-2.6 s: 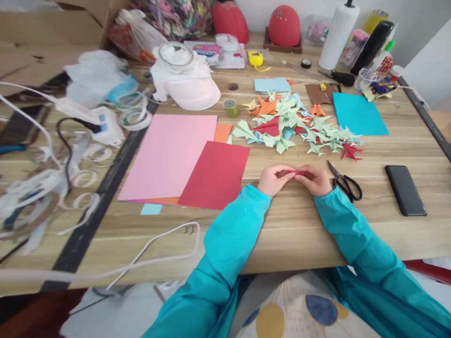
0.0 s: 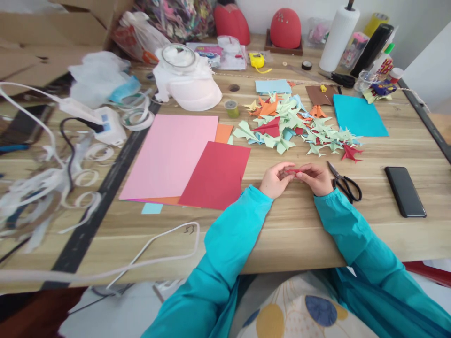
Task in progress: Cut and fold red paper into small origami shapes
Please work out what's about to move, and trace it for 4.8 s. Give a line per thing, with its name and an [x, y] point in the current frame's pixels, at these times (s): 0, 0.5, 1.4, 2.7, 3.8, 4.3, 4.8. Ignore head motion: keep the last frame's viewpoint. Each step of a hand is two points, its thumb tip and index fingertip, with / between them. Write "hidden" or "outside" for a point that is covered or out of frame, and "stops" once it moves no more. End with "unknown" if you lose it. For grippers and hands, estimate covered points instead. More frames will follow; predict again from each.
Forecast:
right hand: [296, 175]/[297, 172] [298, 175]/[299, 173] [299, 173]/[298, 174] [298, 174]/[299, 169] [300, 174]/[302, 164] [297, 174]/[297, 175] [303, 168]/[298, 174]

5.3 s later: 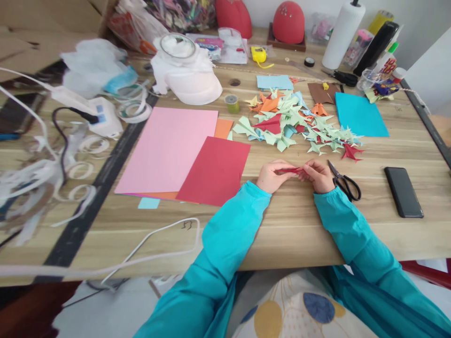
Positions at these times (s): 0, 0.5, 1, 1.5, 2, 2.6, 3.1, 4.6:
small red origami piece: [295, 171] [298, 174] [298, 174] [300, 172] [295, 168] [295, 169] [296, 168] [289, 163]
left hand: [298, 175]/[297, 168] [298, 175]/[299, 173] [299, 176]/[299, 175] [295, 173]/[297, 171] [295, 170]/[294, 167] [296, 171]/[295, 168] [296, 172]/[295, 168] [292, 167]/[289, 164]
right hand: [304, 166]/[304, 169] [303, 167]/[306, 170] [302, 167]/[307, 163] [309, 162]/[307, 158] [298, 171]/[298, 165] [298, 171]/[298, 169] [298, 172]/[298, 168] [304, 166]/[303, 159]

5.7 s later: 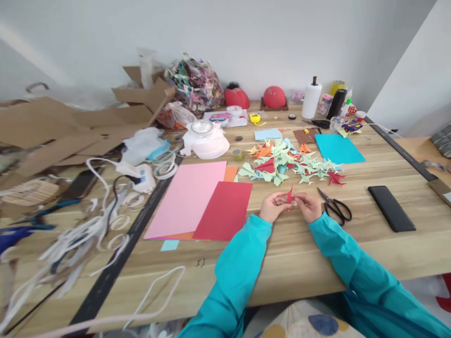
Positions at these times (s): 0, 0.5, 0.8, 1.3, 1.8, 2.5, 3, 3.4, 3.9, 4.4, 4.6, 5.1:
small red origami piece: [290, 197] [293, 198] [292, 200] [290, 202] [290, 202] [290, 202] [286, 199] [284, 197] [287, 199] [291, 202] [292, 203] [294, 205]
black-handled scissors: [334, 206] [334, 206] [334, 206] [334, 206] [334, 206] [334, 206] [334, 206] [334, 203] [328, 216] [319, 242] [310, 245] [309, 241]
left hand: [294, 206]/[288, 195] [298, 211]/[291, 201] [295, 211]/[293, 199] [290, 209]/[292, 204] [290, 209]/[292, 204] [291, 208]/[295, 205] [292, 206]/[292, 201] [290, 204]/[289, 199] [290, 206]/[292, 203] [291, 208]/[296, 206] [293, 210]/[298, 208] [293, 212]/[299, 209]
right hand: [296, 198]/[293, 197] [300, 198]/[298, 195] [298, 202]/[295, 197] [293, 210]/[290, 206] [295, 210]/[288, 208] [296, 211]/[291, 206] [311, 202]/[308, 200] [334, 211]/[337, 205] [328, 220]/[327, 208] [335, 242]/[304, 236] [313, 247]/[299, 237] [305, 240]/[298, 235]

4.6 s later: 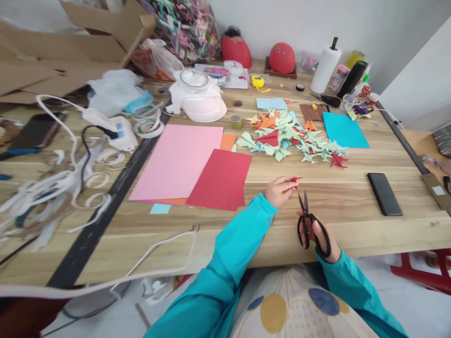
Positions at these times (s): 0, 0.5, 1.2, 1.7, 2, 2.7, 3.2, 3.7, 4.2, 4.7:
right hand: [313, 222]/[298, 213] [306, 216]/[297, 210] [306, 217]/[297, 213] [305, 217]/[297, 214] [305, 217]/[297, 213] [304, 216]/[297, 215] [304, 216]/[298, 217] [304, 216]/[299, 225] [303, 218]/[297, 221] [315, 219]/[305, 208]

